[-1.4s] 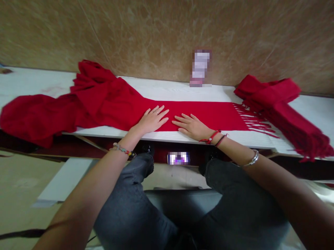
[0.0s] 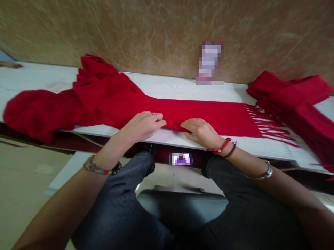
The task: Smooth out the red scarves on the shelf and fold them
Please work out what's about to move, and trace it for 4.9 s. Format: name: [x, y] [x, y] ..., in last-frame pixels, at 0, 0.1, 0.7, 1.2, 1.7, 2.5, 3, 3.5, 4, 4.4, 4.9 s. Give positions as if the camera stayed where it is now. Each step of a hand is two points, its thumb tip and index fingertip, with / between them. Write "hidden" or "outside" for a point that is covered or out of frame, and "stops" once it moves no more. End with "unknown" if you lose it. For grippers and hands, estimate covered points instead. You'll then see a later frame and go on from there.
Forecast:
long red fringed scarf: [142, 108] [142, 108] [139, 107] [140, 105] [139, 104] [138, 103] [158, 105] [165, 110] [169, 109] [169, 110] [166, 112]
left hand: [159, 125]/[161, 126] [160, 125]/[161, 126] [174, 120]/[175, 119] [195, 104]/[194, 101] [198, 100]/[199, 99] [197, 95]/[198, 93] [239, 82]/[243, 81] [238, 101]/[240, 101] [242, 130]/[237, 111] [216, 124]/[229, 121] [214, 132]/[233, 124]
right hand: [184, 132]/[178, 128] [184, 132]/[180, 130] [203, 134]/[196, 132] [207, 134]/[203, 134] [207, 133]/[205, 137] [202, 128]/[198, 129] [262, 116]/[249, 108] [261, 134]/[251, 125] [255, 132]/[244, 126] [258, 131]/[245, 125] [256, 137]/[243, 131]

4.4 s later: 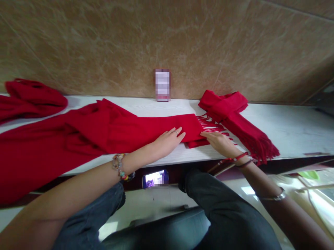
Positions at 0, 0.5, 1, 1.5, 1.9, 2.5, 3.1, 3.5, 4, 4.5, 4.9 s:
long red fringed scarf: [125, 133] [122, 136] [118, 129] [120, 131] stops
left hand: [174, 138]/[186, 134] [172, 147]/[188, 136] [159, 133]/[178, 127] [156, 150]/[177, 146] [182, 130]/[182, 120] [181, 130]/[177, 119] [178, 129]/[175, 120] [178, 129]/[175, 120] [181, 132]/[179, 122] unknown
right hand: [209, 138]/[199, 135] [207, 144]/[198, 140] [200, 136]/[192, 130] [200, 146]/[191, 142] [191, 126]/[188, 120] [195, 117]/[194, 108] [190, 123]/[188, 118] [181, 124]/[178, 117] [193, 120]/[192, 113] [191, 131]/[188, 124] [188, 132]/[186, 122]

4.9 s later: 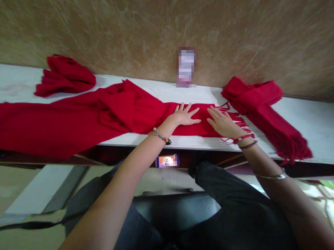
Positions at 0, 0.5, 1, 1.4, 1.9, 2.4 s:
right hand: [209, 120]/[207, 110] [228, 121]/[224, 114] [206, 121]/[203, 113] [202, 115]/[199, 110] [206, 115]/[203, 110] [206, 115]/[203, 115]

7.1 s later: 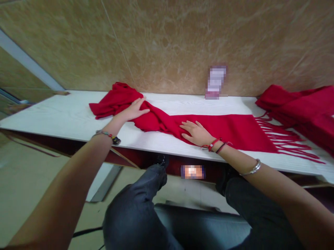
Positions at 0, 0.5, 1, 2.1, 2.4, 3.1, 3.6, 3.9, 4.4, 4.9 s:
left hand: [148, 110]/[145, 99] [134, 112]/[133, 99] [115, 101]/[109, 86] [123, 125]/[118, 112] [117, 124]/[123, 113] [122, 118]/[114, 101] [168, 129]/[173, 125] [172, 138]/[175, 137] [174, 138]/[174, 139] [177, 137]/[182, 137]
right hand: [182, 135]/[179, 127] [182, 135]/[179, 127] [182, 134]/[180, 127] [182, 134]/[179, 127] [183, 134]/[179, 127] [183, 134]/[179, 127] [183, 134]/[179, 127] [184, 134]/[180, 125] [195, 148]/[188, 140] [201, 146]/[194, 142]

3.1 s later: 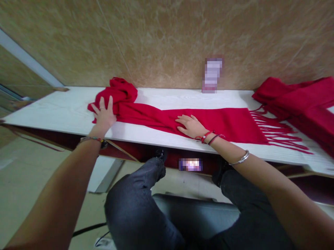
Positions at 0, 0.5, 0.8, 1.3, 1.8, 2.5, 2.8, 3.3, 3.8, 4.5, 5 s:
left hand: [119, 113]/[110, 96] [163, 122]/[168, 119] [167, 132]/[171, 130] [169, 131]/[169, 132] [172, 130]/[177, 130] [173, 130]/[173, 131] [172, 132]/[173, 133] [173, 138]/[173, 138] [173, 132]/[177, 132] [173, 134]/[184, 134] [190, 135]/[193, 130]
right hand: [178, 127]/[175, 121] [178, 128]/[174, 121] [179, 128]/[175, 119] [188, 141]/[182, 133] [195, 139]/[188, 135] [200, 134]/[197, 135] [200, 140]/[196, 141] [199, 140]/[196, 142] [202, 136]/[194, 135] [203, 140]/[199, 140] [203, 142]/[195, 141]

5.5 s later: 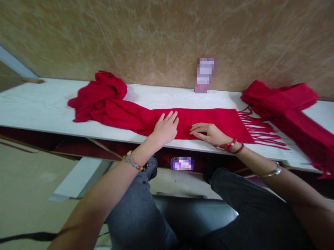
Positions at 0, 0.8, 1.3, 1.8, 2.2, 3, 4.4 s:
left hand: [176, 128]/[178, 119] [187, 128]/[186, 119] [181, 134]/[185, 133] [184, 131]/[186, 133] [184, 134]/[185, 135] [185, 138]/[192, 140] [183, 142]/[186, 138]
right hand: [195, 131]/[190, 133] [195, 133]/[192, 122] [202, 135]/[199, 135] [202, 135]/[201, 137] [204, 135]/[201, 136] [200, 134]/[195, 128] [190, 124]/[184, 124]

